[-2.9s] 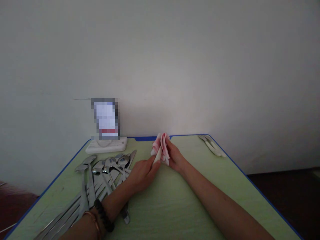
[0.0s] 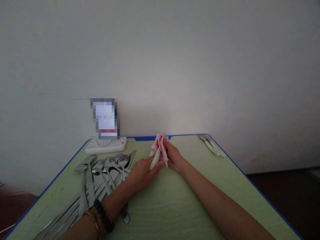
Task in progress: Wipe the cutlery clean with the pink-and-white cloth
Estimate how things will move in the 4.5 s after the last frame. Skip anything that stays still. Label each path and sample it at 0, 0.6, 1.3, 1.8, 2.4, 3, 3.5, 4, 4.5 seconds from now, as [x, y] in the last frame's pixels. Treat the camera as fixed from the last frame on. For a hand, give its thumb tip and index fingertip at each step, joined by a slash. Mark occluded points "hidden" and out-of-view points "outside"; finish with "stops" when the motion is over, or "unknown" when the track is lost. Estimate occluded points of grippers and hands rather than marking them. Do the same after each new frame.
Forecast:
pink-and-white cloth: [160, 147] [161, 146] [160, 147] [160, 145] [161, 144] [161, 145] [159, 145] [165, 140] [162, 142]
left hand: [161, 162]/[159, 166] [161, 159]/[160, 163] [160, 159]/[159, 166] [155, 153]/[154, 148] [155, 154]/[155, 150] [157, 155]/[153, 155] [155, 155]/[152, 156] [159, 157]/[156, 152] [156, 155]/[153, 151]

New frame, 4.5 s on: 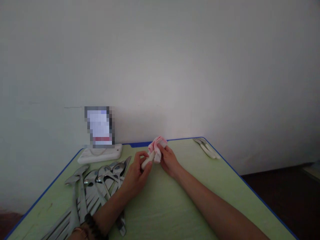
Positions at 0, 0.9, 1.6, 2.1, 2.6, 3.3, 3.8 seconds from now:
white-handled utensil: [151, 157] [150, 157] [151, 158] [153, 160] [154, 162] [155, 160] [156, 162]
left hand: [151, 161]/[148, 157] [148, 159]/[148, 157] [151, 160]/[151, 167] [154, 165]/[152, 175] [155, 166]/[152, 176] [153, 164]/[154, 173] [157, 168]/[152, 178]
right hand: [158, 143]/[155, 143] [157, 149]/[157, 143] [159, 144]/[158, 142] [154, 149]/[154, 147] [157, 144]/[154, 146] [159, 150]/[159, 146] [161, 140]/[156, 145]

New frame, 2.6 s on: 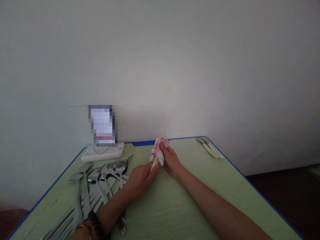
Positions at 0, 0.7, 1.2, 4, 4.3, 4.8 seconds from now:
right hand: [159, 143]/[157, 145] [162, 149]/[162, 145] [164, 139]/[159, 144] unknown

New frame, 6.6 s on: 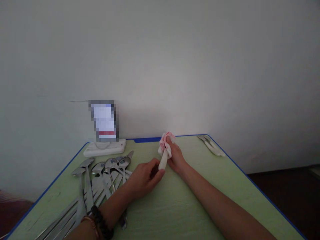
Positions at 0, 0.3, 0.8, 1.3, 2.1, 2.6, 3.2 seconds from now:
pink-and-white cloth: [166, 143] [166, 143] [163, 145] [162, 148] [162, 147] [161, 148] [158, 153]
white-handled utensil: [164, 157] [161, 154] [158, 155] [156, 156] [156, 156] [152, 155] [145, 152]
left hand: [163, 169]/[161, 172] [158, 163]/[158, 156] [159, 163]/[158, 160] [158, 161]/[155, 158] [158, 161]/[161, 161] [157, 154]/[159, 158] [150, 148]/[150, 157]
right hand: [167, 136]/[164, 140] [166, 136]/[162, 141] [162, 140]/[161, 142] [163, 147]/[162, 144] [161, 144]/[160, 144] [159, 143]/[157, 144] [157, 151]/[153, 147]

